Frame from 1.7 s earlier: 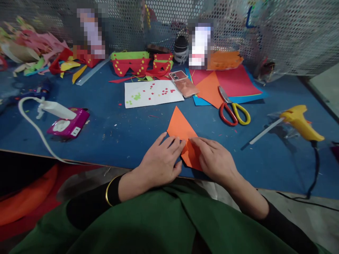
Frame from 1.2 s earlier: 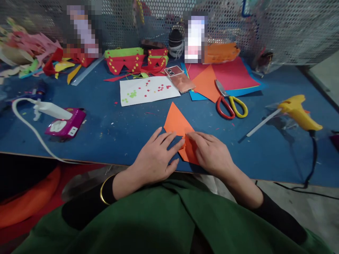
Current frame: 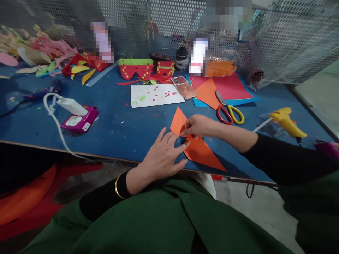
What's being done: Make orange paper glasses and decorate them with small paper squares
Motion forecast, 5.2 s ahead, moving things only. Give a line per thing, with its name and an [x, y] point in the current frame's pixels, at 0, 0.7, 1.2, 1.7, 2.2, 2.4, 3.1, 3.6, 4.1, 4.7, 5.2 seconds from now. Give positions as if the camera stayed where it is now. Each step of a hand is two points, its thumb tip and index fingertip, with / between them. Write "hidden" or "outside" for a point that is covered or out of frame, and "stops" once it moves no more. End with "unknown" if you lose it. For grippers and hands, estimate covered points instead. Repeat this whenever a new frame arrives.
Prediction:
folded orange paper: [194, 143] [194, 142] [193, 142] [193, 143] [192, 141] [190, 138] [186, 128] [187, 128] [187, 128] [187, 128] [191, 134]
left hand: [186, 160]/[189, 143] [186, 160]/[189, 142] [186, 160]/[188, 142] [186, 160]/[188, 142] [186, 161]/[187, 142] [186, 161]/[185, 141] [179, 133]/[172, 131] [175, 135]/[172, 130] [173, 134]/[173, 129] [173, 143]/[180, 136] [182, 162]/[188, 149]
right hand: [181, 135]/[188, 135] [180, 135]/[186, 135] [183, 136]/[188, 134] [185, 136]/[191, 135] [189, 134]/[197, 134] [190, 135]/[189, 131] [184, 153]/[182, 136] [185, 153]/[181, 137] [185, 153]/[181, 137] [189, 151]/[183, 136] [198, 142]/[191, 138]

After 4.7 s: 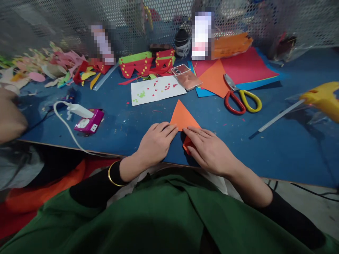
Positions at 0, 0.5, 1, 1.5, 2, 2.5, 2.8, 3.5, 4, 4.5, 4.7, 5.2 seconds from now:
folded orange paper: [186, 123] [191, 129] [189, 127] [190, 127] [190, 128] [200, 126] [204, 128] [195, 140] [201, 140] stops
left hand: [172, 139]/[180, 131] [182, 158]/[188, 145] [181, 158]/[187, 145] [181, 159]/[185, 146] [181, 159]/[185, 146] [177, 152]/[183, 150] [184, 130]/[191, 127] [187, 133]/[181, 132] [189, 144]/[192, 149] [192, 144]/[192, 148] stops
right hand: [189, 147]/[182, 131] [197, 138]/[191, 133] [190, 143]/[187, 135] [188, 145]/[187, 139] [187, 150]/[188, 152] [201, 156]/[204, 159] [208, 154]/[211, 148] [212, 149]/[212, 148] [198, 151]/[203, 157] [200, 150]/[203, 159] stops

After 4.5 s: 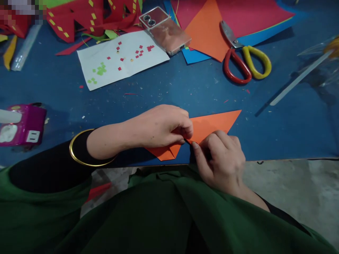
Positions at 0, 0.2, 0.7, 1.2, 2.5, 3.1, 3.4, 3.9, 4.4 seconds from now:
left hand: [186, 137]/[186, 141] [187, 137]/[186, 141] [185, 136]/[186, 138] [184, 137]/[187, 138] [183, 133]/[187, 136] [184, 134]/[186, 134] [186, 133]/[187, 134] [183, 132]/[185, 133] [190, 127]/[190, 119]

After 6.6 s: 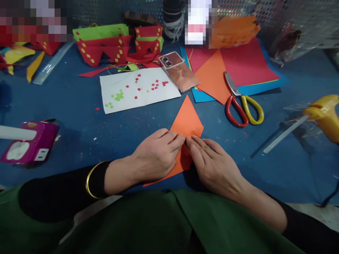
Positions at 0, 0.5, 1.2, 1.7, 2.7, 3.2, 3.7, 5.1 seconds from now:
right hand: [197, 156]/[188, 142] [199, 154]/[188, 140] [207, 151]/[195, 136] [203, 140]/[200, 133] [191, 136]/[195, 133] [200, 136]/[202, 131] [201, 137]/[204, 131] [185, 158]/[190, 136]

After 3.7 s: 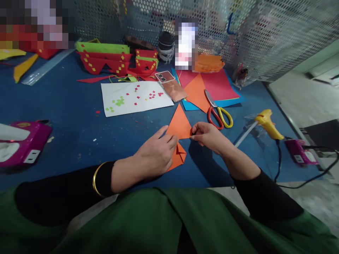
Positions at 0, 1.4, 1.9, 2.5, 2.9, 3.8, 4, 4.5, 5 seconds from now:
left hand: [173, 153]/[176, 144] [173, 154]/[176, 144] [174, 151]/[176, 142] [170, 151]/[178, 140] [168, 151]/[178, 140] [175, 147]/[177, 139] [175, 148]/[177, 138] [170, 146]/[176, 138] [176, 136]/[170, 126]
right hand: [191, 137]/[193, 132] [180, 154]/[183, 135] [186, 152]/[185, 137] [192, 152]/[190, 138] [180, 168]/[178, 150] [188, 150]/[181, 136] [187, 151]/[182, 136] [189, 147]/[181, 136] [182, 131]/[191, 126]

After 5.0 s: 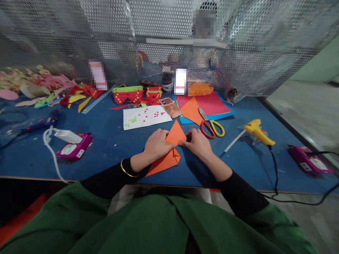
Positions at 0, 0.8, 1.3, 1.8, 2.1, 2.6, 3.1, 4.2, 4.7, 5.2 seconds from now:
folded orange paper: [173, 146] [172, 150] [166, 136] [194, 117] [198, 119] [207, 114] [196, 122] [165, 151] [165, 153] [167, 156]
left hand: [174, 144]/[169, 136] [175, 138]/[168, 140] [161, 135]/[163, 145] [166, 157]/[164, 145] [174, 162]/[169, 138] [188, 152]/[190, 135] [161, 140]/[161, 125] [154, 152]/[157, 154] [156, 157]/[160, 157] [165, 161]/[167, 161]
right hand: [179, 140]/[188, 136] [181, 141]/[186, 139] [184, 145]/[189, 132] [207, 138]/[203, 132] [211, 140]/[209, 130] [211, 141]/[209, 132] [207, 143]/[203, 135] [188, 159]/[183, 157] [188, 159]/[184, 157] [185, 161]/[182, 159]

